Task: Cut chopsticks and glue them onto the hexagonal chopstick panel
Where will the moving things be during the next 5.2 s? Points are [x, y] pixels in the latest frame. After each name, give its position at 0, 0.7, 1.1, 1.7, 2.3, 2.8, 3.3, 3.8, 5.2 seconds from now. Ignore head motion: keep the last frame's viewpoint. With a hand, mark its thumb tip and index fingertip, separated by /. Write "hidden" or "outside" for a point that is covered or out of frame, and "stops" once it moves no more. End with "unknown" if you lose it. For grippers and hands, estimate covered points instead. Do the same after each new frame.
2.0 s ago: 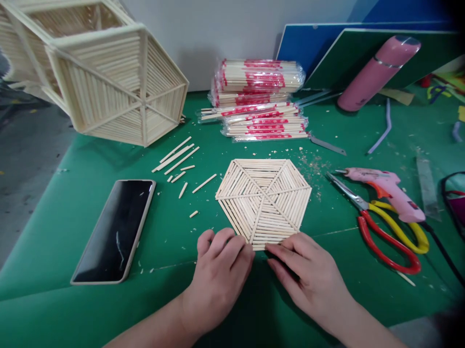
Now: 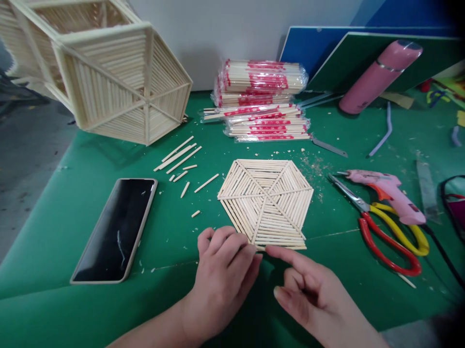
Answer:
long chopstick piece: [280, 248] [280, 249] [264, 249] [261, 249] [265, 251] [270, 250] [276, 249] [275, 247] [281, 246]
left hand: [255, 254]/[256, 255] [253, 247]/[258, 253] [246, 246]/[252, 250] [249, 250]/[256, 255] [248, 252]/[253, 254] [241, 251]/[245, 256] [249, 258]/[259, 252] [250, 257]/[260, 251] [255, 250]/[262, 245]
right hand: [271, 285]/[263, 252] [278, 268]/[269, 245] [280, 249]/[272, 251] [274, 254]/[267, 255] [276, 243]/[277, 251] [256, 246]/[257, 252] [286, 234]/[278, 237] [301, 249]/[291, 250] [319, 244]/[316, 234]

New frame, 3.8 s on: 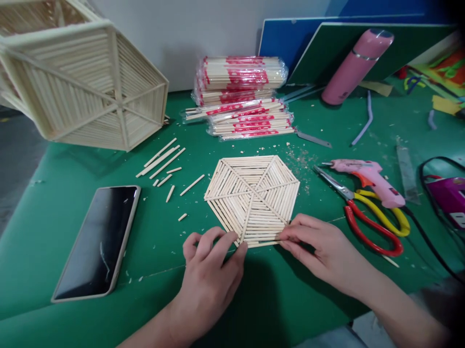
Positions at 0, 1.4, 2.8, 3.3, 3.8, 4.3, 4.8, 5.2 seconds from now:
left hand: [238, 256]/[248, 249] [243, 249]/[250, 243] [247, 248]/[253, 243] [247, 244]/[252, 243] [247, 244]/[247, 236] [247, 248]/[249, 237] [141, 201]/[133, 224] [130, 181]/[130, 187]
right hand: [288, 243]/[279, 245] [305, 236]/[302, 227] [301, 242]/[294, 229] [299, 240]/[291, 230] [301, 242]/[295, 225] [297, 247]/[288, 233] stops

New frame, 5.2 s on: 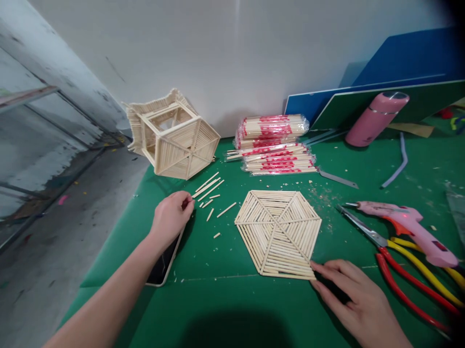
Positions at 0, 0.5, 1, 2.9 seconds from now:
short chopstick piece: [208, 203] [208, 203] [208, 203] [312, 297]
left hand: [193, 201]/[191, 205] [196, 193]/[189, 198] [195, 201]/[194, 204] [310, 314]/[315, 326]
right hand: [318, 286]/[311, 269] [321, 281]/[312, 266] [320, 285]/[311, 269] [326, 317]/[317, 305]

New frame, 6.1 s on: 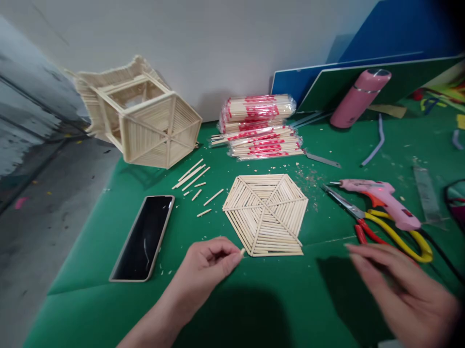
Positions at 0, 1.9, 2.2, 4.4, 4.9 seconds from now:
red and yellow scissors: [371, 222] [371, 222] [371, 222] [399, 262] [368, 219]
short chopstick piece: [204, 213] [204, 214] [235, 225] [242, 224] [220, 223]
tiny chopstick offcut: [242, 252] [198, 204] stops
short pointed chopstick piece: [411, 287] [411, 287] [411, 287] hidden [335, 245]
left hand: [241, 252]/[238, 263] [202, 220]/[203, 222] [235, 233]/[235, 233] [240, 232]/[239, 230] [221, 227]/[215, 224]

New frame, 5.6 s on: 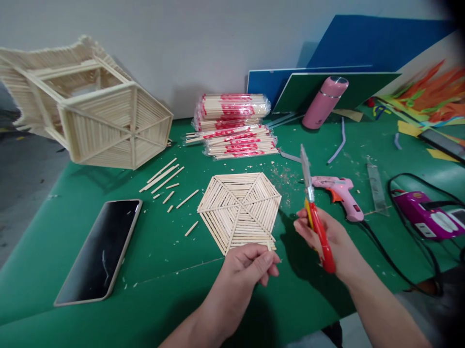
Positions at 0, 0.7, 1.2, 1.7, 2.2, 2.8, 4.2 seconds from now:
red and yellow scissors: [313, 208] [318, 212] [313, 238] [301, 232] [305, 246] [290, 257] [281, 260]
short pointed chopstick piece: [270, 247] [265, 249] [269, 251] [269, 254] [262, 243] [246, 234] [237, 233]
left hand: [275, 255]/[281, 267] [269, 253]/[272, 268] [276, 258]/[273, 278] [266, 255]/[266, 270] [268, 245]/[265, 249] [247, 235]/[244, 240] [240, 236]/[238, 236]
right hand: [294, 226]/[299, 218] [306, 228]/[310, 215] [287, 250]/[295, 242] [275, 244]/[288, 238] [271, 246]/[286, 242] [278, 273]/[286, 250] [272, 276]/[282, 245]

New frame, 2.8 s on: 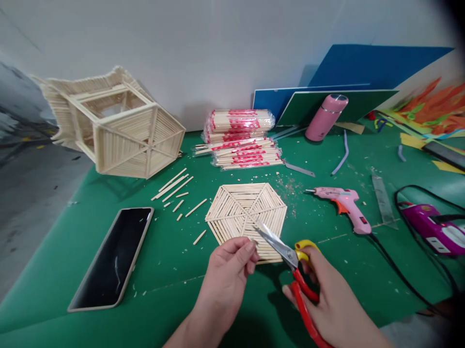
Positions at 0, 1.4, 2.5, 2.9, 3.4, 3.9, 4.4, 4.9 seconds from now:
red and yellow scissors: [298, 268] [289, 271] [291, 274] [293, 275] [294, 273] [294, 273] [294, 271] [296, 275]
short pointed chopstick piece: [255, 243] [247, 242] [246, 247] [248, 245] [253, 245] [253, 248] [256, 246] [256, 247]
left hand: [256, 244]/[253, 249] [250, 245]/[247, 245] [251, 248]/[248, 244] [252, 249]/[253, 251] [260, 252]/[258, 254] [258, 257]/[261, 261] [258, 254]/[259, 260] [262, 254]/[263, 267]
right hand: [287, 284]/[294, 261] [280, 287]/[289, 256] [289, 289]/[289, 265] [292, 292]/[290, 274] [291, 283]/[295, 271] [291, 291]/[295, 269] [289, 287]/[296, 269] [292, 287]/[298, 276]

